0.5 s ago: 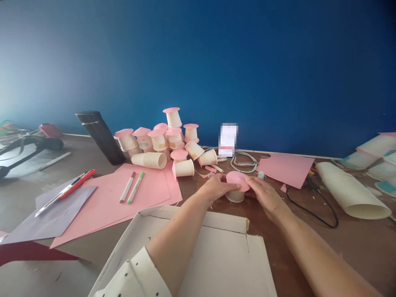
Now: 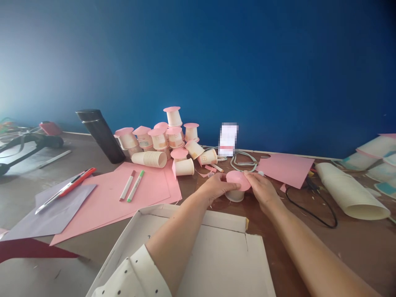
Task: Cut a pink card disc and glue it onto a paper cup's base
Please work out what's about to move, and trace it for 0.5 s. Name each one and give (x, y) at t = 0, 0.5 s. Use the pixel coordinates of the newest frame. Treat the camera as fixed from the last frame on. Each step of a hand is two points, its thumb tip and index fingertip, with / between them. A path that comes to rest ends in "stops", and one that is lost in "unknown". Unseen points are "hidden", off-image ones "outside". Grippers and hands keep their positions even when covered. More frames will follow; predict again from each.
right hand: (246, 169)/(240, 174) (253, 169)/(246, 165)

